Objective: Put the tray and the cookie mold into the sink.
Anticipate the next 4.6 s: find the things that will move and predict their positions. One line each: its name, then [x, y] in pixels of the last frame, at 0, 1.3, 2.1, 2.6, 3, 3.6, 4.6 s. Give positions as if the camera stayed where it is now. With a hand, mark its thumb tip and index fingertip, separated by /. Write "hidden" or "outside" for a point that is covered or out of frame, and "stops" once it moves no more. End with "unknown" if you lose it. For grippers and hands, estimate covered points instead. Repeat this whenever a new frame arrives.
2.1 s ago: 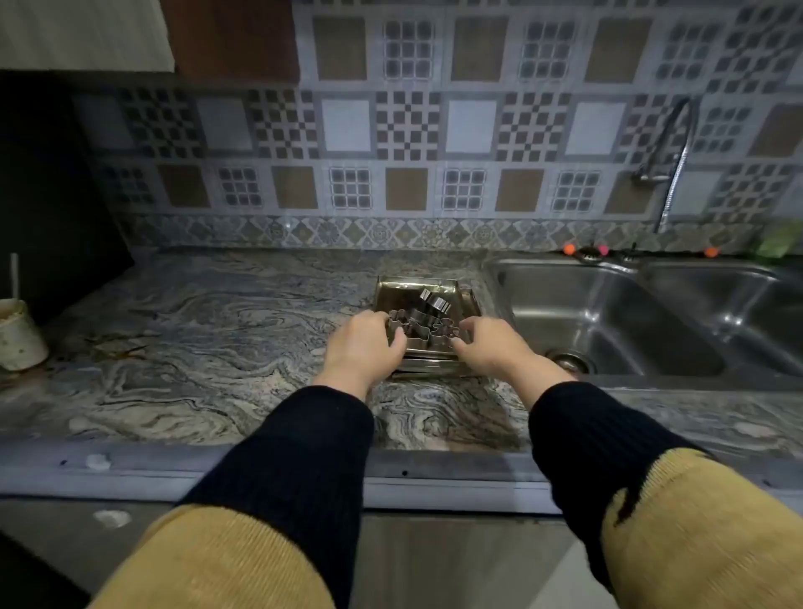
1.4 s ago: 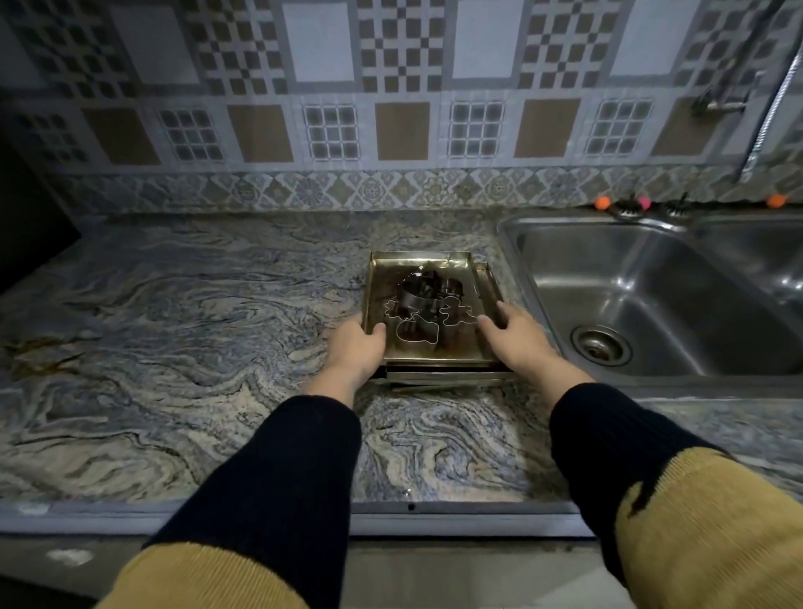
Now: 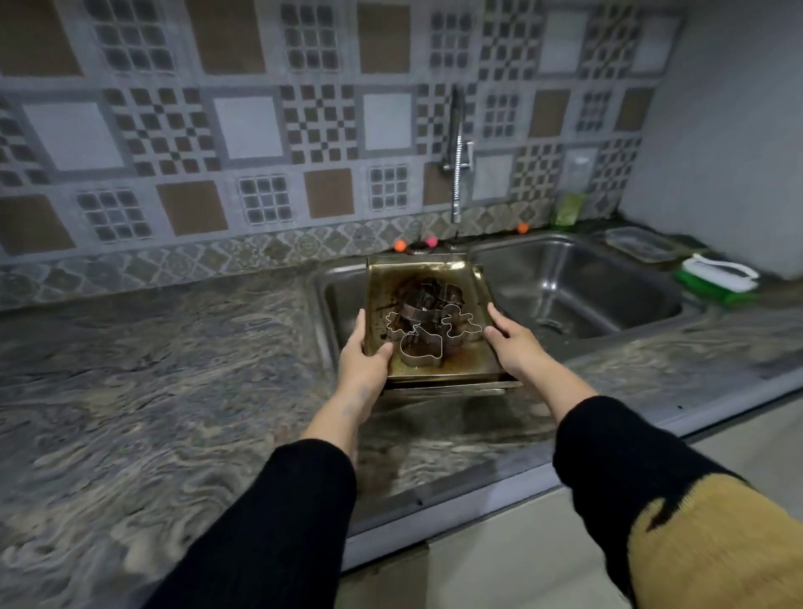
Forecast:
stained metal baking tray: [429, 320] [580, 297] [579, 303] [579, 303] [579, 303] [579, 303] [576, 293]
stained metal baking tray: [439, 384] [601, 322] stops
stained metal baking tray: [442, 390] [596, 332] hidden hidden hidden hidden hidden
stained metal baking tray: [445, 396] [599, 334] hidden hidden hidden hidden hidden
bunch of metal cookie molds: [429, 320] [590, 292] [586, 304] [579, 307] [574, 293] [543, 305] [546, 302]
left hand: [389, 342]/[362, 307] [564, 304]/[556, 292] [565, 314]/[540, 301] [568, 323]/[560, 309] [558, 305]/[551, 292] [522, 311]/[513, 310] [548, 295]/[533, 278]
right hand: [490, 323]/[490, 299] [615, 293]/[608, 288] [598, 307]/[584, 295] [583, 320]/[567, 315] [571, 303]/[559, 298] [534, 305]/[518, 301] [597, 304]/[586, 292]

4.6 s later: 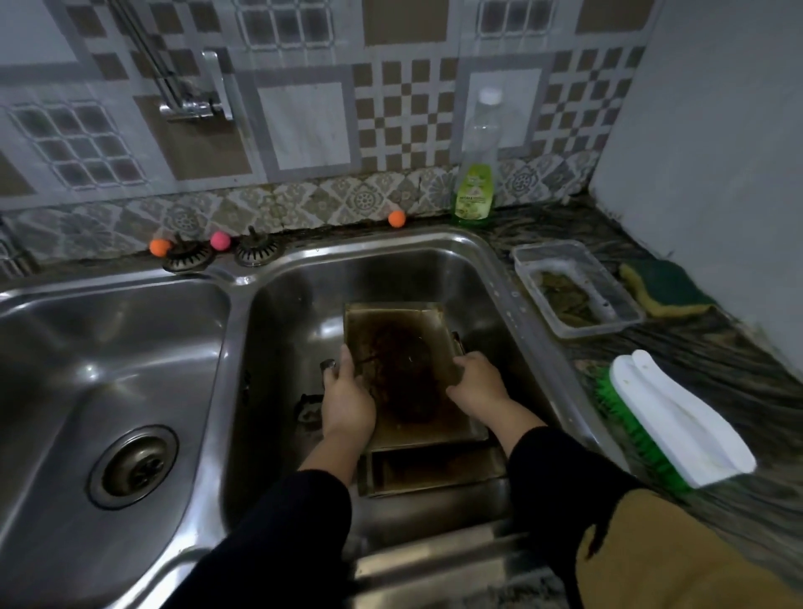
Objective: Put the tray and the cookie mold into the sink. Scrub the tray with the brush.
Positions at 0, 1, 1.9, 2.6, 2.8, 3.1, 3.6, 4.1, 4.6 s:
stained metal baking tray: [408, 374] [465, 323] [443, 325] [438, 321] [444, 318] [418, 307] [379, 294] [354, 320] [389, 308]
white scrub brush with green bristles: [671, 421] [643, 401] [553, 257] [466, 267] [463, 240] [402, 315] [361, 335] [396, 223] [426, 197]
left hand: [353, 374]/[343, 335] [398, 319]/[388, 279] [380, 331]/[364, 283] [381, 320]/[361, 271] [386, 316]/[366, 268] [356, 327]/[335, 281] [318, 308]/[298, 264] [320, 327]/[297, 269] [408, 339]/[373, 281]
right hand: [456, 387]/[455, 354] [636, 412]/[651, 352] [540, 257]/[557, 211] [456, 275]/[476, 220] [452, 247]/[469, 193] [390, 336]/[403, 270] [352, 364]/[354, 293] [360, 226]/[392, 175] [376, 213]/[426, 160]

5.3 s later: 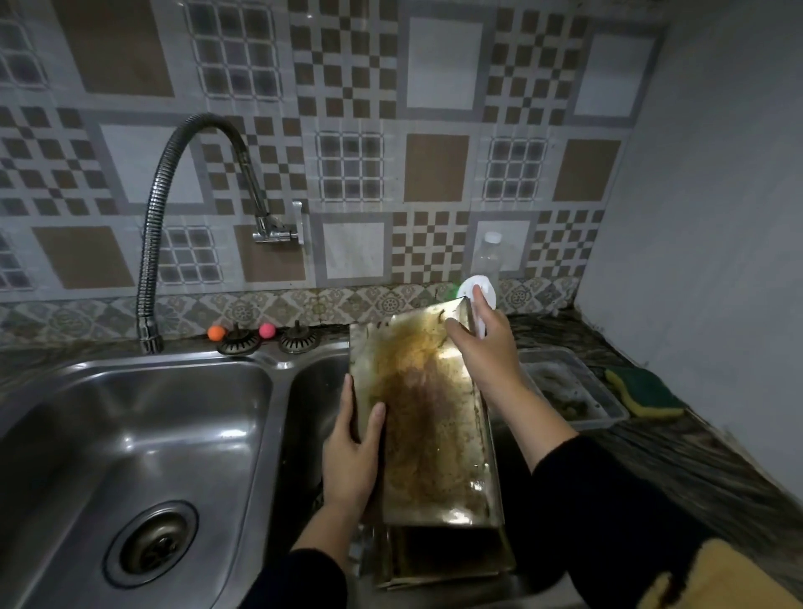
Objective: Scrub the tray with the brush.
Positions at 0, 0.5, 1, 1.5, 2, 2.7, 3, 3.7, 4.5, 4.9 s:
stained metal baking tray: [422, 414] [409, 365] [439, 370] [464, 404] [417, 384] [310, 396] [196, 458] [181, 534] [162, 538] [162, 538]
white scrub brush with green bristles: [477, 301] [456, 333] [466, 305] [432, 308] [454, 305] [379, 267] [267, 336] [226, 420] [273, 431] [434, 414]
left hand: [381, 405]/[347, 370] [362, 356]/[339, 325] [397, 356]/[380, 323] [413, 374]/[404, 338] [393, 376]/[389, 329] [259, 404]/[235, 370] [129, 467]/[121, 425] [131, 557]/[99, 513] [207, 470]/[218, 445] [349, 475]/[350, 480]
right hand: [449, 313]/[474, 281] [436, 355]/[459, 299] [454, 316]/[477, 266] [421, 325]/[437, 269] [398, 322]/[436, 271] [350, 273]/[373, 247] [242, 336]/[282, 307] [212, 441]/[234, 378] [256, 453]/[282, 388] [424, 440]/[433, 373]

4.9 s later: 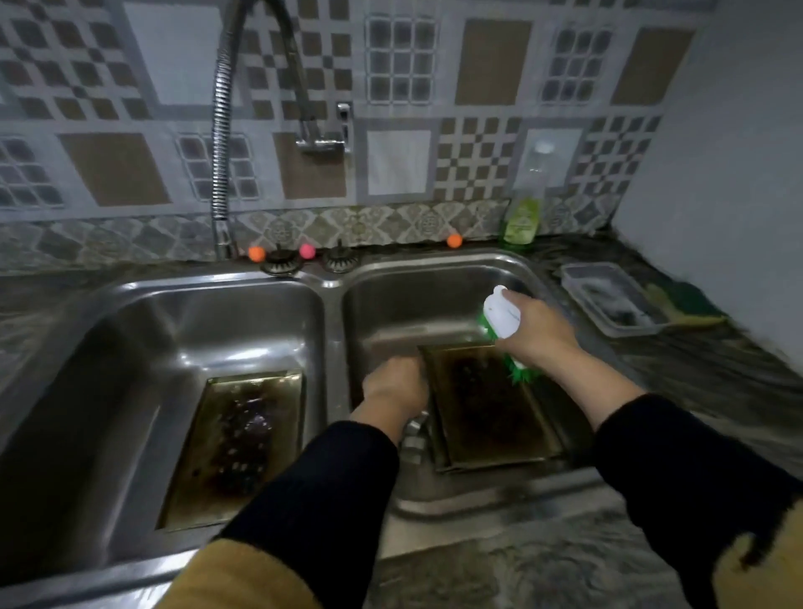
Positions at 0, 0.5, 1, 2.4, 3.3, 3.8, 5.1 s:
stained metal baking tray: [487, 404] [497, 400] [500, 391] [481, 306] [457, 300] [488, 316] [488, 305]
white scrub brush with green bristles: [503, 320] [619, 270] [606, 288] [490, 327] [440, 309] [487, 209] [556, 217]
left hand: [421, 377]/[419, 383] [450, 406]/[446, 401] [444, 387]/[441, 367] [434, 311]/[421, 270] [404, 303]/[388, 268] [452, 312]/[439, 265] [428, 277]/[403, 244]
right hand: [495, 343]/[500, 283] [611, 282]/[617, 242] [601, 301]/[609, 260] [478, 351]/[495, 293] [427, 320]/[449, 265] [446, 222]/[480, 182] [535, 224]/[575, 166]

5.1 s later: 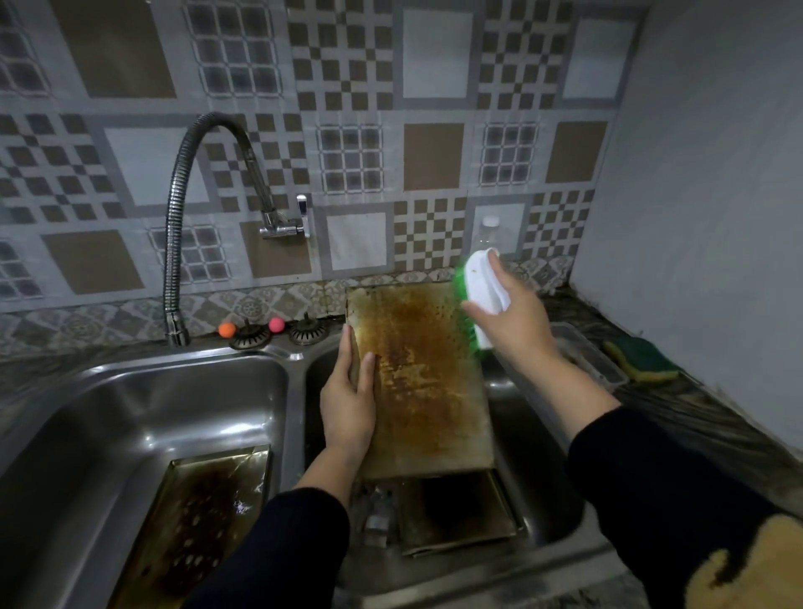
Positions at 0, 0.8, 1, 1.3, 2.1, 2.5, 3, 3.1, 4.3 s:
stained metal baking tray: [420, 379] [407, 329] [439, 377] [371, 341] [376, 348] [294, 425] [173, 473] [182, 481] [194, 532]
white scrub brush with green bristles: [482, 291] [411, 362] [407, 273] [381, 377] [435, 237] [336, 267] [248, 317] [253, 324] [309, 404]
left hand: [367, 353]/[345, 322] [360, 319]/[343, 284] [387, 334]/[379, 294] [319, 325]/[302, 290] [348, 346]/[327, 321] [248, 396]/[226, 379] [139, 454]/[117, 426] [132, 474]/[106, 446] [236, 439]/[249, 429]
right hand: [463, 299]/[494, 246] [396, 388]/[414, 318] [396, 283]/[418, 226] [365, 408]/[379, 337] [405, 257]/[413, 232] [320, 285]/[312, 272] [221, 331]/[235, 309] [224, 342]/[243, 310] [301, 422]/[304, 359]

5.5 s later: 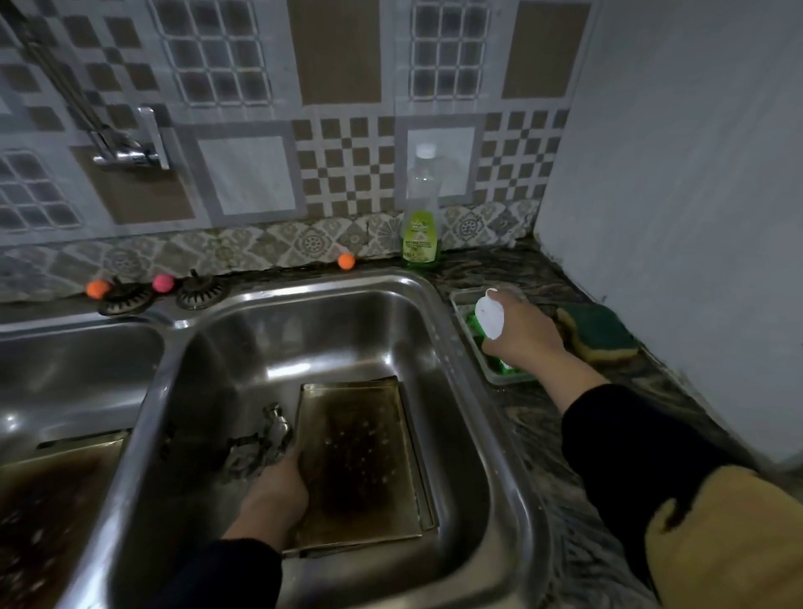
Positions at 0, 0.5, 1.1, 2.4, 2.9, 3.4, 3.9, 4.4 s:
stained metal baking tray: [358, 462] [359, 441] [347, 389] [323, 409] [343, 355] [329, 352] [320, 316] [317, 314]
white scrub brush with green bristles: [489, 323] [436, 301] [371, 321] [298, 314] [353, 261] [396, 245] [264, 353] [279, 359]
left hand: [293, 475]/[305, 437] [295, 435]/[303, 395] [268, 393]/[261, 345] [262, 395]/[249, 334] [279, 383]/[269, 337] [239, 365]/[213, 318] [232, 339]/[210, 286] [235, 334]/[216, 287]
right hand: [484, 341]/[491, 287] [428, 323]/[437, 259] [361, 336]/[381, 278] [262, 322]/[312, 267] [308, 279]/[363, 229] [361, 255]/[391, 224] [250, 382]/[265, 300] [260, 388]/[281, 310]

